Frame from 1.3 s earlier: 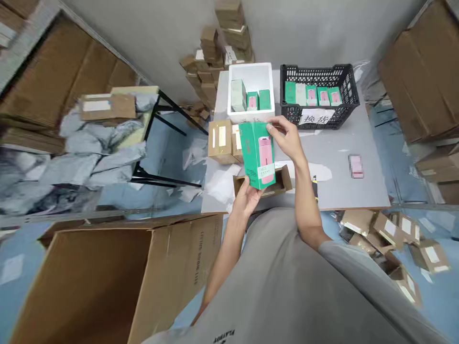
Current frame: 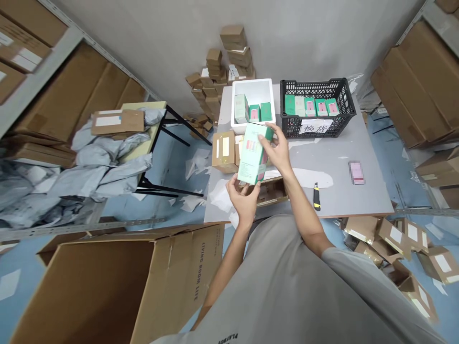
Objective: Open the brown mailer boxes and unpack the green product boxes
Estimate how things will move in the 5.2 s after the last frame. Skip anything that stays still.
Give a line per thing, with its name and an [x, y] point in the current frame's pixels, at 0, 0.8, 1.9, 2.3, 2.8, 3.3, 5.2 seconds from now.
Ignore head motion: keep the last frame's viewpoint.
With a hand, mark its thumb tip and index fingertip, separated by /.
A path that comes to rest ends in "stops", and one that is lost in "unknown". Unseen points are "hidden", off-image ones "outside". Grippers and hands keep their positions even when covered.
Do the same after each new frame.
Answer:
green product box with pink picture: [254, 154] [257, 153] [257, 153] [265, 160] [269, 157] [268, 149] [259, 181]
right hand: [251, 139]/[257, 122] [261, 136]/[265, 122] [267, 133]/[265, 126] [273, 130]/[271, 128] [277, 128]/[273, 129] [287, 125]/[280, 125] [264, 196]/[257, 192]

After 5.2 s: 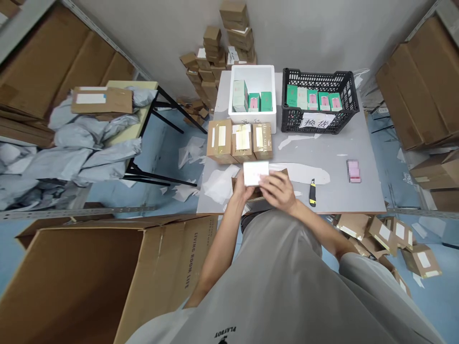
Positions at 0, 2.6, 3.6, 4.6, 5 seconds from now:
green product box with pink picture: [256, 174] [271, 150] [283, 135] [248, 93] [248, 93]
left hand: [247, 161]/[252, 168] [279, 176]/[278, 170] [278, 137]/[273, 141] unknown
right hand: [260, 190]/[253, 186] [260, 119]/[263, 124] [288, 119]/[284, 122] [255, 110]/[255, 112] [275, 149]/[275, 147]

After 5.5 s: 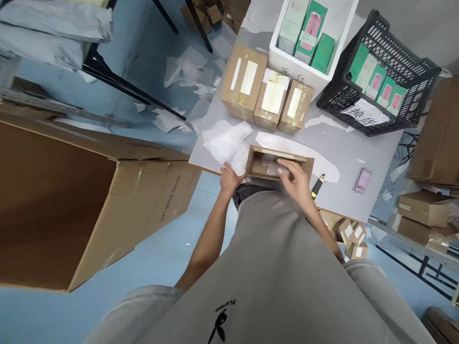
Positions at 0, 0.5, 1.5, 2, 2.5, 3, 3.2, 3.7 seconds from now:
white wrapping sheet: [227, 143] [226, 143] [229, 136] [229, 142] [242, 142] [290, 169] [285, 167] [275, 171]
left hand: [248, 176]/[228, 163] [228, 173]/[227, 173] [241, 153]/[241, 147] [243, 161]/[236, 144] [226, 155]/[232, 150] [269, 166]/[276, 166] [268, 170]/[276, 165] [256, 165]/[259, 156]
right hand: [278, 169]/[274, 162] [270, 161]/[265, 158] [283, 176]/[283, 169] [275, 171]/[276, 164] [288, 176]/[291, 165] [289, 182]/[297, 154] [292, 179]/[298, 157] [288, 173]/[283, 168]

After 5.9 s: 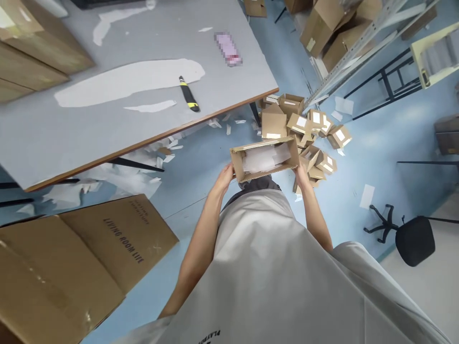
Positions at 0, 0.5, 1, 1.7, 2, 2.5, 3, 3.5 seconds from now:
open brown mailer box: [265, 159] [314, 158] [327, 142] hidden hidden hidden hidden hidden
sealed brown mailer box with white labels: [18, 76] [18, 76] [18, 76] [18, 76] [18, 76] [18, 76] [18, 76] outside
left hand: [238, 160]/[241, 165] [298, 159]/[297, 164] unknown
right hand: [294, 155]/[288, 155] [338, 154]/[332, 152] [359, 134]/[351, 134] [250, 131]/[252, 135] [159, 146]/[174, 148] outside/[18, 141] outside outside

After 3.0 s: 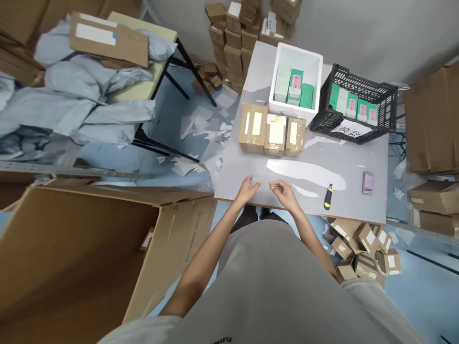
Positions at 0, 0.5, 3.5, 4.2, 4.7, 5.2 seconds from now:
sealed brown mailer box with white labels: [253, 127] [253, 126] [279, 185] stops
left hand: [260, 181]/[254, 174] [269, 137]/[250, 116] unknown
right hand: [269, 186]/[269, 186] [269, 181]/[273, 186] [306, 197]/[302, 196] [305, 184]/[302, 182] [305, 195]/[301, 188] unknown

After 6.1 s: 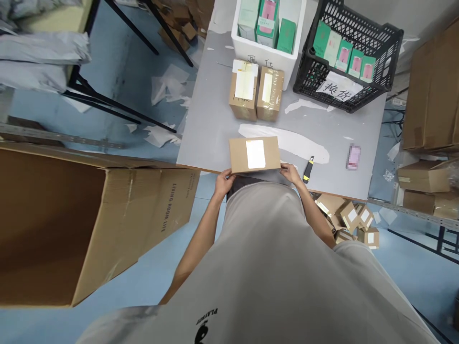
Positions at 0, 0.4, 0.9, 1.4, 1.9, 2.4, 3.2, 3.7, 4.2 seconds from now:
left hand: [235, 175]/[236, 171] [233, 160]/[231, 158] [234, 168]/[233, 164] [234, 168]/[235, 164] [233, 168]/[233, 169] [234, 166]/[231, 165] [234, 173]/[229, 164] [237, 170]/[236, 168] unknown
right hand: [278, 170]/[274, 167] [278, 156]/[279, 161] [282, 168]/[278, 165] [277, 163]/[276, 161] [282, 169]/[275, 167] [276, 165]/[276, 165] [282, 173]/[277, 166] [273, 170]/[273, 167] [270, 169]/[271, 165]

